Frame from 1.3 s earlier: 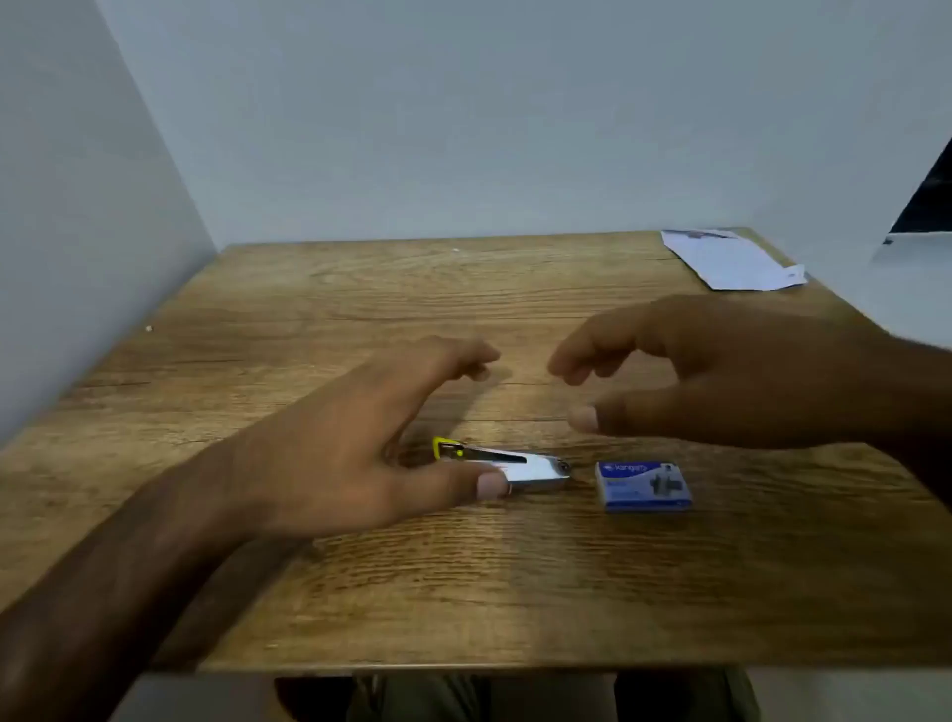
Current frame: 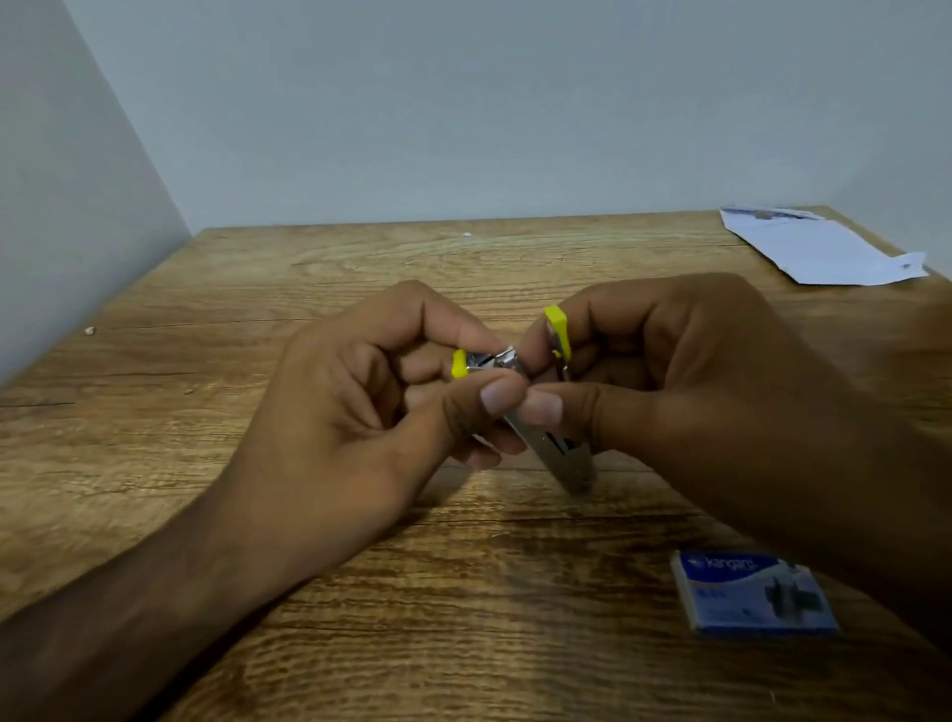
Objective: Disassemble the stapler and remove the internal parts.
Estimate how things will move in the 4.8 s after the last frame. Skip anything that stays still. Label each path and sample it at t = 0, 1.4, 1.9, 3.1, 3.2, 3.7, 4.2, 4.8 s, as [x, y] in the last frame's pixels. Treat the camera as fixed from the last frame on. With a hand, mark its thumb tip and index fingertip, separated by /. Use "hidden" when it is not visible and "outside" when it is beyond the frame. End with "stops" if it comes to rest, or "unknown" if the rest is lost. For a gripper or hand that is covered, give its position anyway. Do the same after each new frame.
metal stapler with yellow tips: [535, 402] [472, 467] [500, 457] [503, 442] [559, 433] [521, 436] [509, 426] [532, 384]
left hand: [509, 379]/[494, 357] [382, 519]/[413, 484] [499, 483]/[519, 421] [545, 449]/[533, 430] [553, 431]/[530, 424] [510, 437]/[513, 425] [531, 455]/[540, 417] [549, 418]/[528, 405]
right hand: [513, 405]/[510, 376] [562, 485]/[557, 442] [581, 484]/[563, 439] [562, 453]/[562, 432] [563, 451]/[559, 429] [566, 446]/[564, 417] [573, 423]/[563, 390] [573, 359]/[585, 278]

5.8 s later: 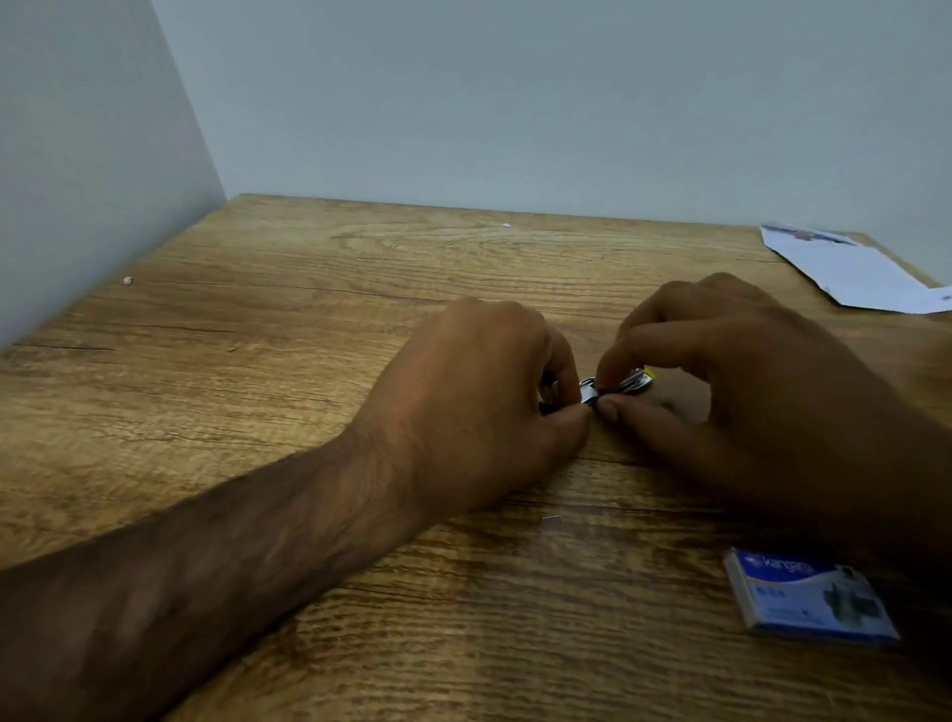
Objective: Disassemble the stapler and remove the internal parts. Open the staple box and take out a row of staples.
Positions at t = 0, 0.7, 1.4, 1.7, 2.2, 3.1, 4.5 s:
metal stapler with yellow tips: [585, 393] [590, 404] [610, 428] [638, 456] [518, 519] stops
blue staple box: [811, 597] [811, 597] [811, 597] [811, 597] [811, 597] [813, 600] [835, 632]
short strip of staples: hidden [611, 381] [715, 385] outside outside hidden hidden
left hand: [595, 397]/[584, 407] [603, 408]/[588, 406] [589, 456]/[613, 411] [584, 483]/[648, 408] [902, 699]/[927, 583] [840, 679]/[786, 585] [790, 708]/[720, 592]
right hand: [608, 400]/[594, 392] [602, 376]/[592, 380] [668, 346]/[645, 350] outside outside [856, 637]/[851, 554] [783, 615]/[766, 600]

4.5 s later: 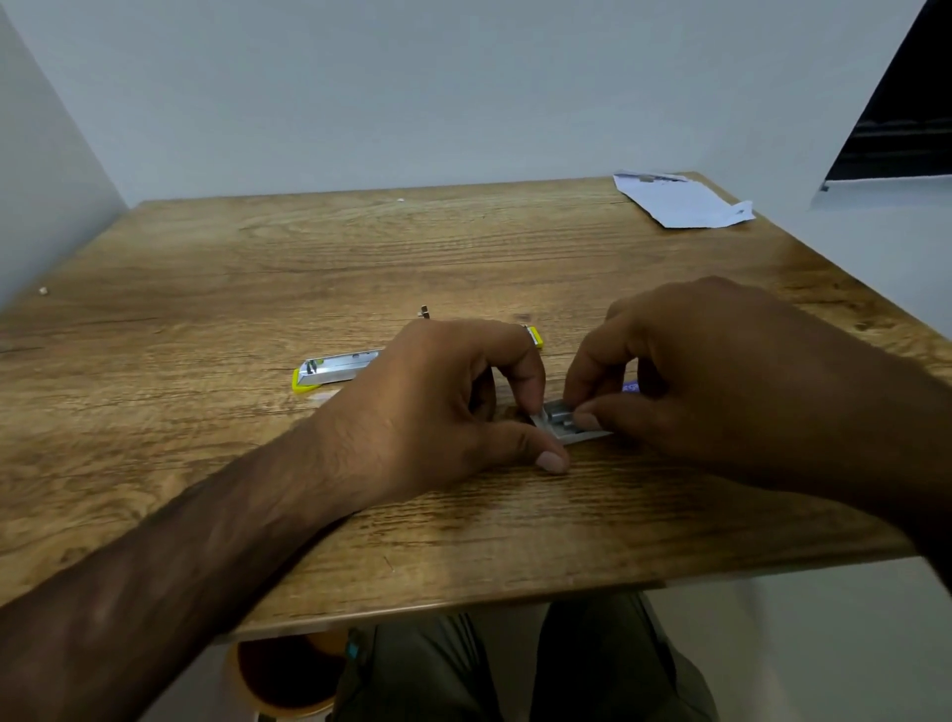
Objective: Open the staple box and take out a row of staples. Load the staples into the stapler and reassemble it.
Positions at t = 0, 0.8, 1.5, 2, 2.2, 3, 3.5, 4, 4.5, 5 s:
metal stapler with yellow tips: [372, 362] [372, 362] [372, 362] [372, 362] [372, 362] [372, 362] [372, 362] [427, 348] [420, 349] [418, 349]
blue staple box: [592, 414] [565, 428] [597, 401] [609, 404] stops
short strip of staples: hidden hidden [555, 415] [565, 358] [558, 328] [535, 325] [509, 270] [467, 326] [471, 337] [473, 339]
left hand: [572, 467]/[532, 412] [570, 465]/[530, 413] [574, 464]/[534, 414] [569, 378]/[554, 359] [548, 343]/[551, 338] [528, 344]/[522, 334] [462, 264]/[460, 257] [449, 356]/[440, 331] [455, 351]/[442, 346] [455, 351]/[443, 344]
right hand: [565, 413]/[557, 409] [539, 435]/[579, 420] [549, 400]/[556, 396] [572, 342]/[571, 353] [568, 318]/[563, 327] [555, 323]/[535, 312] [521, 276]/[507, 269] [480, 329]/[467, 327] [477, 334]/[470, 335] [480, 342]/[469, 335]

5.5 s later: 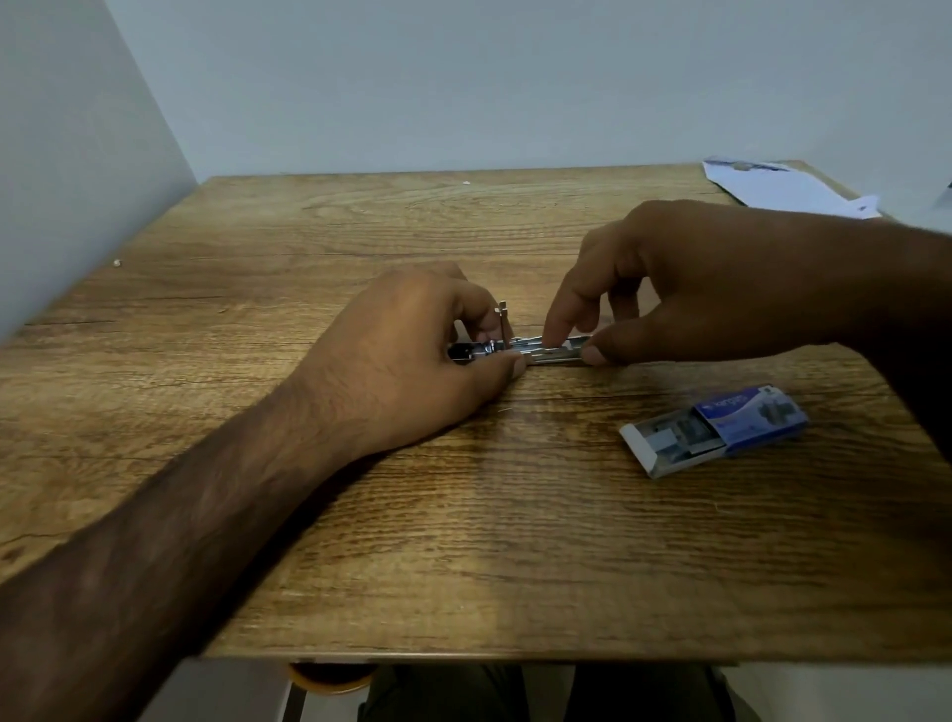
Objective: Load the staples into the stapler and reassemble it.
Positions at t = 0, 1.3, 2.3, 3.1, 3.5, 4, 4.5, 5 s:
metal stapler with yellow tips: [494, 351] [576, 346] [481, 343] [551, 276] [560, 271] [556, 277] [554, 241] [531, 233]
left hand: [531, 352]/[515, 347] [566, 341]/[564, 315] [419, 355]/[418, 337] [543, 295]/[541, 282] [552, 268]/[558, 282] [550, 271]/[553, 286] [547, 238]/[550, 261] [536, 241]/[542, 247]
right hand: [572, 357]/[534, 352] [599, 349]/[597, 343] [589, 356]/[585, 338] [570, 243]/[563, 222] [575, 239]/[575, 221] [573, 229]/[569, 220] [584, 203]/[560, 133] [541, 282]/[526, 171]

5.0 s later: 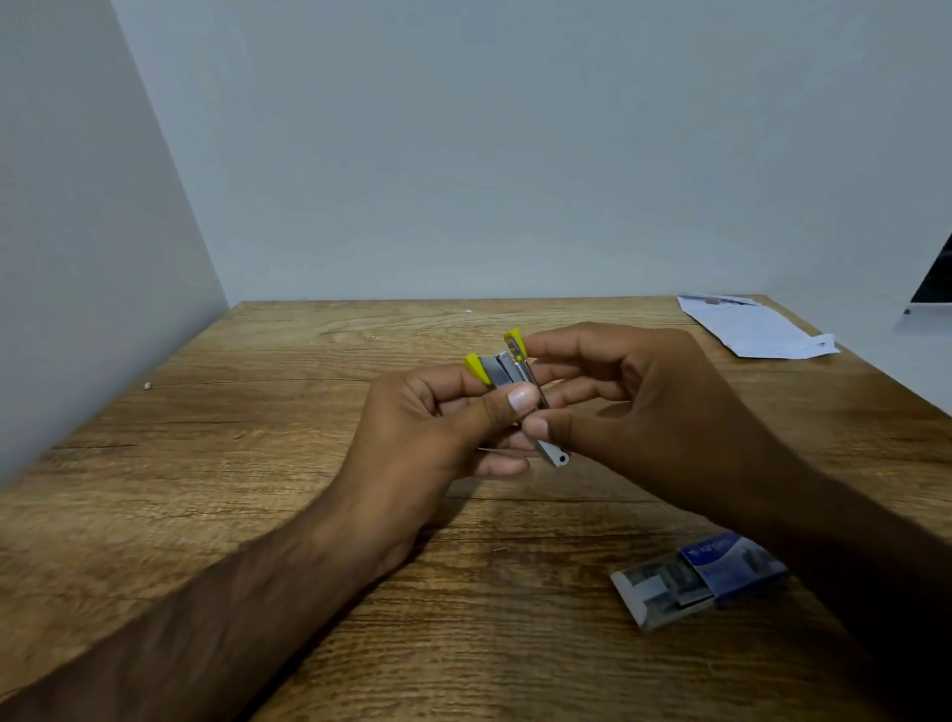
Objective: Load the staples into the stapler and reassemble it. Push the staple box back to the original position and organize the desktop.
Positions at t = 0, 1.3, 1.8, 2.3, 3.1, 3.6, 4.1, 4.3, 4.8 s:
metal stapler with yellow tips: [521, 399] [433, 571] [400, 599] stops
blue staple box: [701, 578] [701, 578] [701, 578] [713, 584] [697, 575] [682, 569] [688, 572] [686, 572] [707, 593]
left hand: [527, 397]/[533, 395] [438, 607]/[438, 534] [574, 645]/[549, 529] [713, 664]/[663, 594] [676, 603]/[649, 575] [684, 603]/[658, 561] [684, 603]/[652, 564] [697, 610]/[659, 556] [716, 640]/[666, 575]
right hand: [532, 429]/[517, 338] [461, 592]/[434, 530] [621, 516]/[587, 474] [745, 622]/[692, 561] [718, 617]/[674, 555] [690, 623]/[649, 552] [720, 625]/[654, 540] [714, 625]/[666, 552] [733, 636]/[681, 573]

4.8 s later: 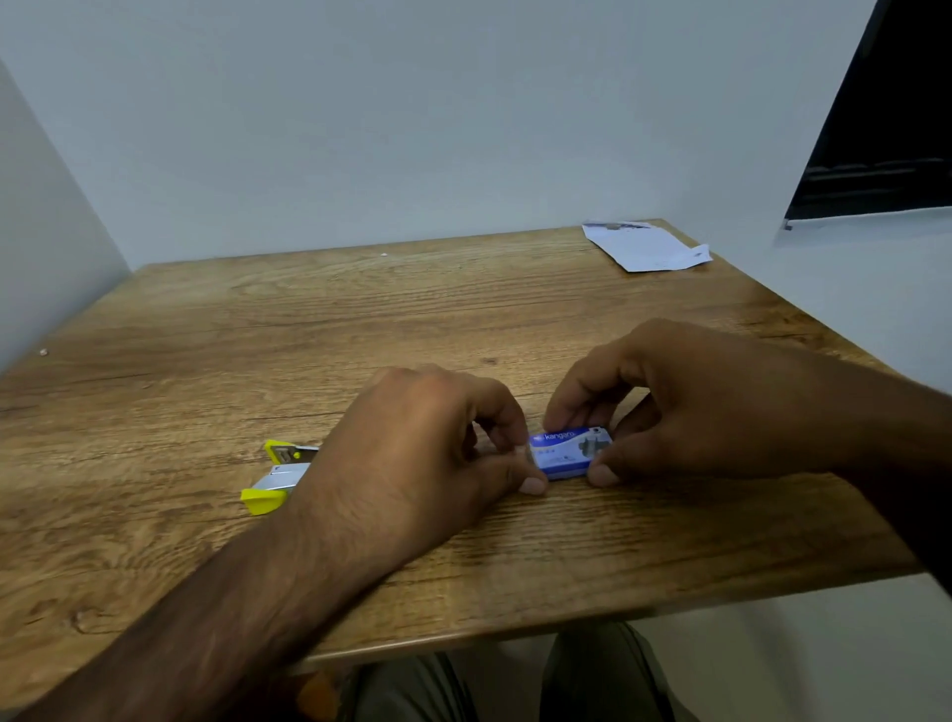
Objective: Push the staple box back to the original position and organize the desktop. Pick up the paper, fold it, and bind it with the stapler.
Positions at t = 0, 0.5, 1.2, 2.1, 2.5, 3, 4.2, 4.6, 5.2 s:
metal stapler with yellow tips: [286, 475] [286, 475] [286, 475] [286, 475] [286, 475] [286, 475] [286, 475] [286, 475] [318, 398]
blue staple box: [568, 453] [608, 479] [623, 475] stops
white sheet of paper: [643, 247] [643, 247] [643, 247] [629, 241] [515, 278] [388, 317] [381, 300] [396, 302] [390, 295]
left hand: [563, 479]/[530, 440] [583, 481]/[535, 443] [605, 326]/[598, 307] [646, 290]/[608, 292] [511, 326]/[506, 312] [373, 367]/[376, 354] [414, 335]/[407, 334] [403, 331]/[417, 329] [399, 342]/[409, 339]
right hand: [581, 478]/[542, 436] [612, 496]/[579, 442] [628, 280]/[623, 264] [662, 279]/[635, 275] [549, 312]/[524, 304] [443, 351]/[430, 338] [413, 335]/[401, 331] unknown

